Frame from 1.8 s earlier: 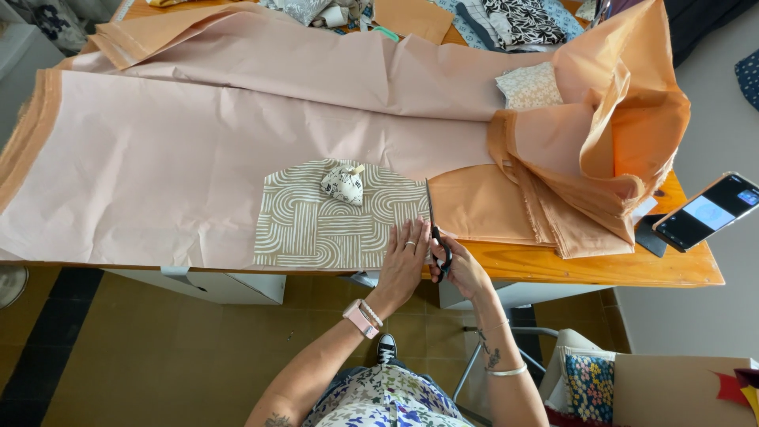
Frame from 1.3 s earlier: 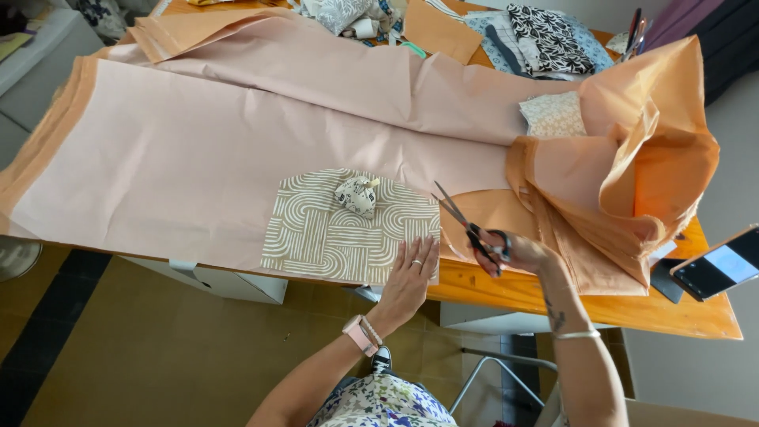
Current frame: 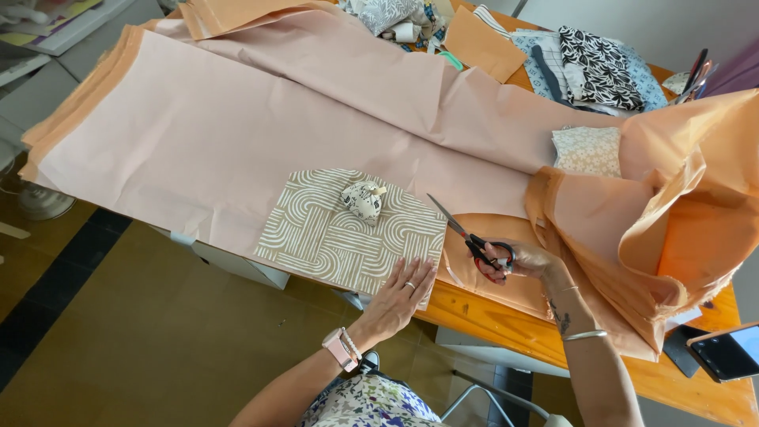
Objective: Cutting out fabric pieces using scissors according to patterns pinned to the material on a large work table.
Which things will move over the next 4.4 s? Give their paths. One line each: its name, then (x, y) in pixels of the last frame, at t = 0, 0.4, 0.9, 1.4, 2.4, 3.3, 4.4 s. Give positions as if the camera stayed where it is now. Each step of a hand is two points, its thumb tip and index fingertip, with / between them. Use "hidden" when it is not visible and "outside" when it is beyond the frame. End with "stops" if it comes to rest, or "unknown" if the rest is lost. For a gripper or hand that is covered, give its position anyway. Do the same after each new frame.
black and red scissors: (470, 240) (467, 239) (470, 239) (474, 237) (453, 223) (448, 218) (443, 212)
right hand: (480, 243)/(468, 255) (479, 243)/(462, 249) (481, 243)/(474, 252) (484, 245)/(478, 252) (466, 232)/(459, 243) (456, 223)/(448, 240) (456, 221)/(450, 231)

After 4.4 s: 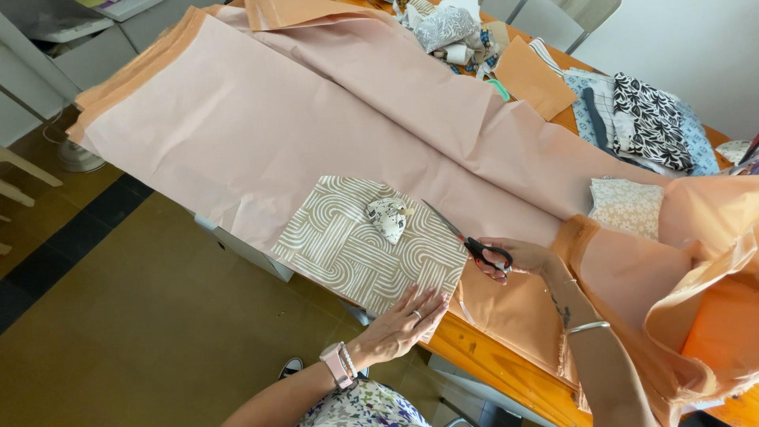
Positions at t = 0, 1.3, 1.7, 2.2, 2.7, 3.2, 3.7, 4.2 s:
black and red scissors: (468, 242) (451, 219) (446, 215) (446, 213) (441, 210) (441, 212) (440, 205) (442, 201)
left hand: (427, 324)/(447, 305) (388, 228)/(372, 190) stops
right hand: (481, 254)/(472, 262) (462, 227)/(461, 236) (460, 224)/(454, 230) (459, 222)/(449, 228) (454, 220)/(448, 226) (456, 221)/(450, 228) (454, 217)/(449, 220) (456, 214)/(450, 213)

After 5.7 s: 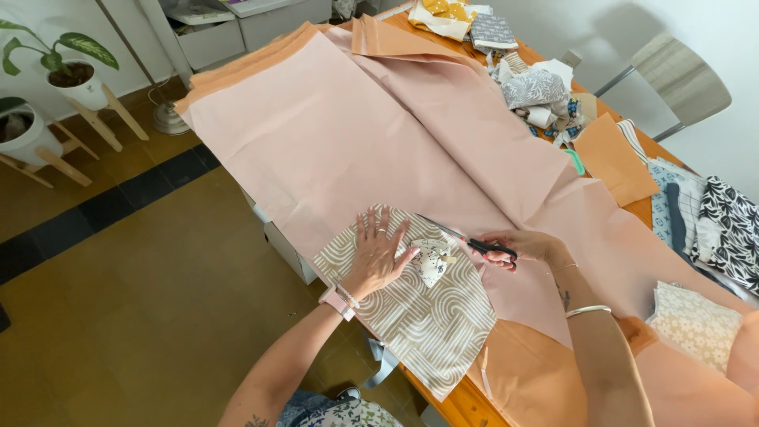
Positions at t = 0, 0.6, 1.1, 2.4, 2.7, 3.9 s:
black and red scissors: (470, 242) (455, 231) (448, 224) (428, 213) (423, 210) (278, 316)
left hand: (419, 249)/(407, 220) (418, 249)/(404, 221) (417, 248)/(403, 219) (417, 249)/(403, 219) (416, 249)/(402, 220) (303, 259)/(317, 252)
right hand: (482, 257)/(479, 257) (468, 245)/(464, 245) (461, 237)/(462, 238) (440, 225)/(444, 223) (435, 221)/(435, 220) (255, 344)/(263, 323)

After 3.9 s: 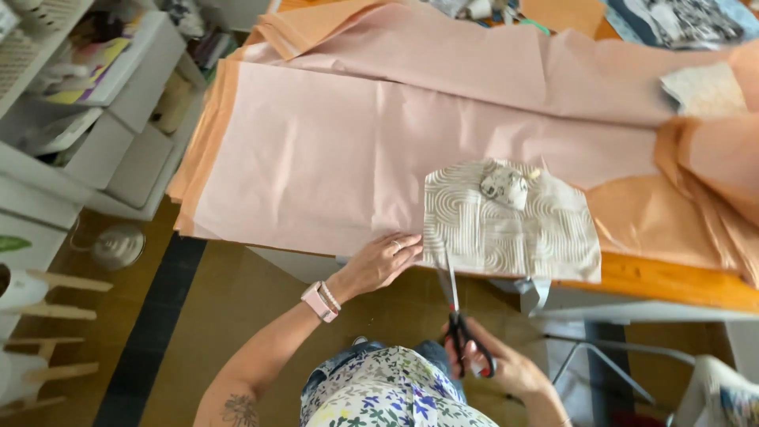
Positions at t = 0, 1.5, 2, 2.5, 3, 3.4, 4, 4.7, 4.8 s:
black and red scissors: (455, 316) (416, 280) (417, 266) (417, 246) (418, 223) (420, 214) (569, 251) (644, 220) (644, 220)
beige arc-patterned fabric piece: (510, 225) (510, 225) (510, 225) (510, 225) (510, 225) (510, 225) (494, 226) (479, 234) (480, 230)
large pink and orange fabric sheet: (474, 125) (453, 128) (451, 126) (452, 124) (453, 122) (455, 122) (473, 114) stops
left hand: (414, 261)/(421, 247) (402, 256)/(402, 259) (400, 254)/(400, 256) (392, 241)/(388, 244) (378, 226)/(372, 232) (353, 198)/(354, 202) (434, 189)/(430, 156) (463, 190)/(450, 175) (449, 188)/(443, 178)
right hand: (469, 349)/(443, 331) (417, 284)/(408, 296) (415, 273)/(412, 284) (415, 248)/(414, 263) (414, 226)/(415, 241) (414, 215)/(415, 231) (559, 278)/(576, 259) (491, 211)/(498, 163) (493, 202)/(494, 166)

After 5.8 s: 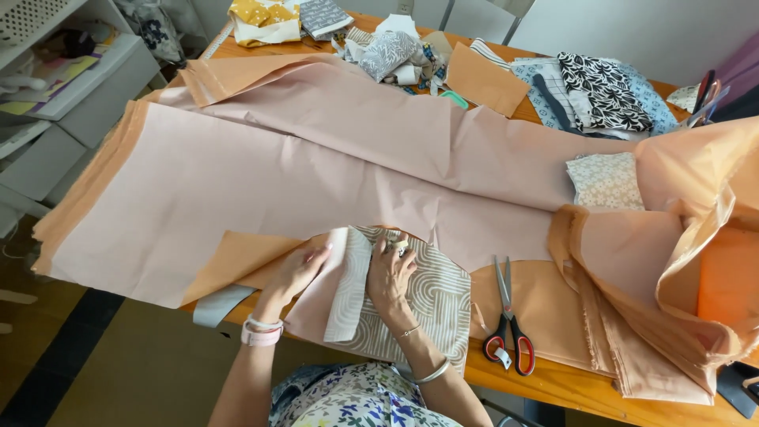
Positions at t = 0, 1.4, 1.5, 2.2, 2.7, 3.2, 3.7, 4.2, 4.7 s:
small printed fabric weight: (396, 248) (497, 283) (501, 283) (538, 260) (542, 265) stops
beige arc-patterned fabric piece: (394, 302) (494, 59) (484, 63) (476, 65) stops
white floral fabric piece: (605, 181) (605, 181) (605, 181) (611, 171) (457, 220) (278, 132) (164, 195) (203, 162) (202, 181)
white floral fabric piece: hidden hidden hidden hidden (517, 189) (559, 149) (480, 199) stops
left hand: (330, 246)/(328, 253) (462, 60)/(448, 48) (460, 73)/(442, 66) (636, 125)/(628, 136) (495, 192)/(500, 189) (216, 76)/(224, 90) (92, 92)/(92, 105) (134, 160)/(144, 161) (145, 182)/(123, 160)
right hand: (389, 258)/(387, 239) (501, 279)/(511, 268) (505, 277)/(514, 267) (540, 263)/(564, 246) (465, 214)/(520, 184) (596, 137)/(656, 150) (229, 205)/(230, 199) (257, 208)/(270, 193) (290, 235)/(303, 236)

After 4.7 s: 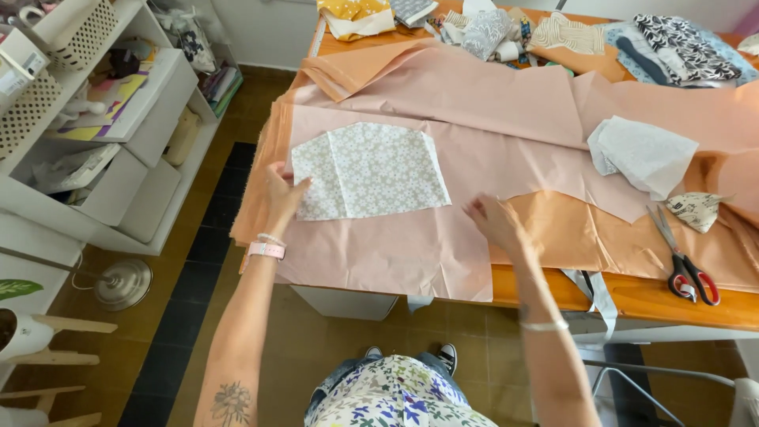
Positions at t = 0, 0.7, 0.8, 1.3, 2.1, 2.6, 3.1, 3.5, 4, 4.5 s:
small printed fabric weight: (695, 210) (695, 210) (695, 210) (695, 210) (695, 210) (695, 210) (695, 210) (682, 199) (470, 179) (396, 188)
white floral fabric piece: (369, 171) (394, 232) (395, 233) (399, 237) (399, 238) (404, 232) stops
left hand: (313, 179)/(284, 162) (330, 235)/(308, 211) (329, 235)/(310, 213) (331, 240)/(315, 223) (330, 244)/(314, 229) (456, 251)/(455, 216) (471, 261)/(473, 222) (440, 231)/(429, 208) (338, 216)/(310, 208) (333, 215)/(319, 219)
right hand: (466, 210)/(472, 210) (469, 269)/(468, 259) (471, 269)/(472, 257) (479, 275)/(480, 267) (478, 274)/(478, 257) (475, 272)/(474, 257) (712, 203)/(723, 178) (665, 193)/(714, 184) (462, 184)/(475, 158) (380, 193)/(396, 172)

